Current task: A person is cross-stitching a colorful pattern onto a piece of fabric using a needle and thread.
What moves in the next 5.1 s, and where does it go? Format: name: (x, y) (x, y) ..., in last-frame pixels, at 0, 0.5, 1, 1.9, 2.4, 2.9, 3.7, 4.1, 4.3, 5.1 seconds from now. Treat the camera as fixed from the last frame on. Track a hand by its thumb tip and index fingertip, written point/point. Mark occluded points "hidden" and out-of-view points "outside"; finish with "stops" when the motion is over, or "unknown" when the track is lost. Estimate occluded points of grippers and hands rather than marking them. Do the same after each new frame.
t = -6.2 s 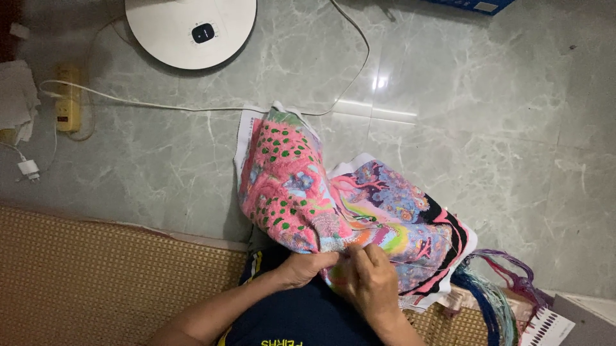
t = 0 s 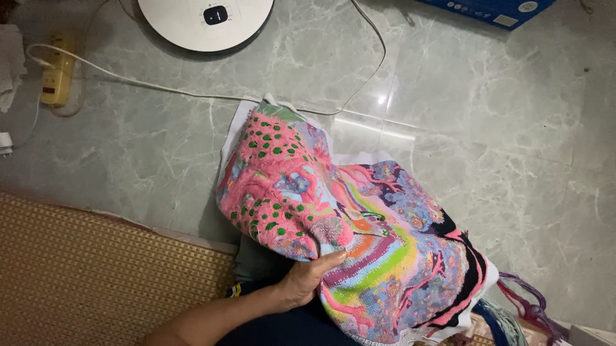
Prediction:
needle with pale thread: hidden hidden (408, 324) (368, 278) (349, 255) (496, 198) (356, 258) (350, 259) stops
left hand: (341, 260)/(350, 251) (344, 268)/(354, 255) (344, 266)/(353, 256) (340, 272)/(347, 255) (339, 273)/(350, 267) (338, 276)/(348, 270) (342, 266)/(351, 257) (341, 267)/(351, 262) (341, 266)/(350, 258) (341, 267)/(349, 256)

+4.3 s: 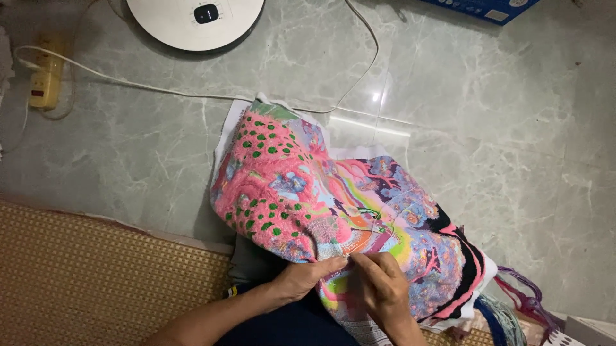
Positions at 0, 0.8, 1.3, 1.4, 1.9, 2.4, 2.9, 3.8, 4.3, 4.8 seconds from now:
right hand: (359, 268)/(353, 253) (357, 267)/(351, 252) (357, 256)/(349, 254) (355, 256)/(350, 255) (355, 258)/(359, 262) (353, 258)/(353, 264) (353, 258)/(358, 266) (356, 260)/(352, 262) (355, 264)/(351, 265) (357, 259)/(355, 261)

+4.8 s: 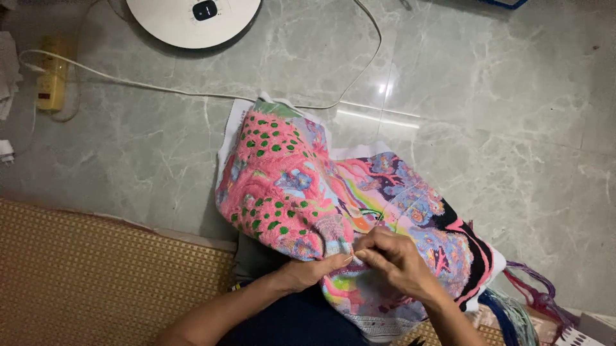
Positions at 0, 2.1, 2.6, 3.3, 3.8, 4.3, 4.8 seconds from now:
needle with pale thread: (353, 253) (372, 265) (376, 262) (381, 258) (367, 251) stops
left hand: (345, 259)/(355, 254) (355, 261)/(366, 259) (357, 260)/(370, 253) (357, 255)/(369, 249) (354, 255)/(360, 256) (355, 257)/(363, 256) (354, 258)/(363, 250)
right hand: (358, 255)/(357, 256) (365, 274)/(366, 270) unknown

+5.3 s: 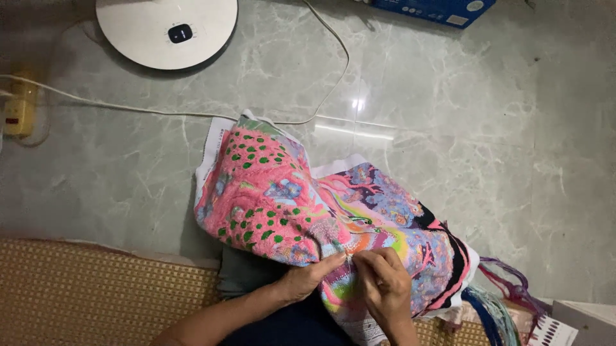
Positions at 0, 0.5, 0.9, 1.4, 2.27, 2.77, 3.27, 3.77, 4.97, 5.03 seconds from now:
needle with pale thread: (350, 255) (348, 256) (347, 258) (346, 257) (347, 260) (338, 257) (361, 244) (381, 232) (342, 256) (344, 259)
right hand: (356, 264)/(355, 255) (356, 264)/(350, 258) (352, 263)/(350, 262) (349, 261)/(351, 259) (349, 263)/(349, 257) (344, 267)/(347, 263) unknown

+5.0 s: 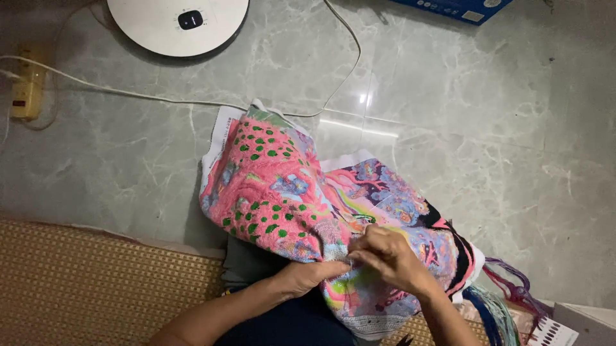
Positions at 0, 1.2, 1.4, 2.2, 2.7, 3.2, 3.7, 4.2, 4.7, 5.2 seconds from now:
needle with pale thread: (349, 253) (375, 261) (359, 257) (353, 255) (352, 255) (352, 255) (359, 260) (357, 259) (355, 258) (352, 255)
right hand: (352, 256)/(354, 256) (378, 263)/(374, 262) (362, 264)/(360, 257) (361, 271)/(358, 254) (361, 271)/(356, 254) (355, 274)/(354, 252) (365, 272)/(362, 260) (363, 273)/(361, 259) (368, 273)/(360, 258) (355, 278)/(355, 251)

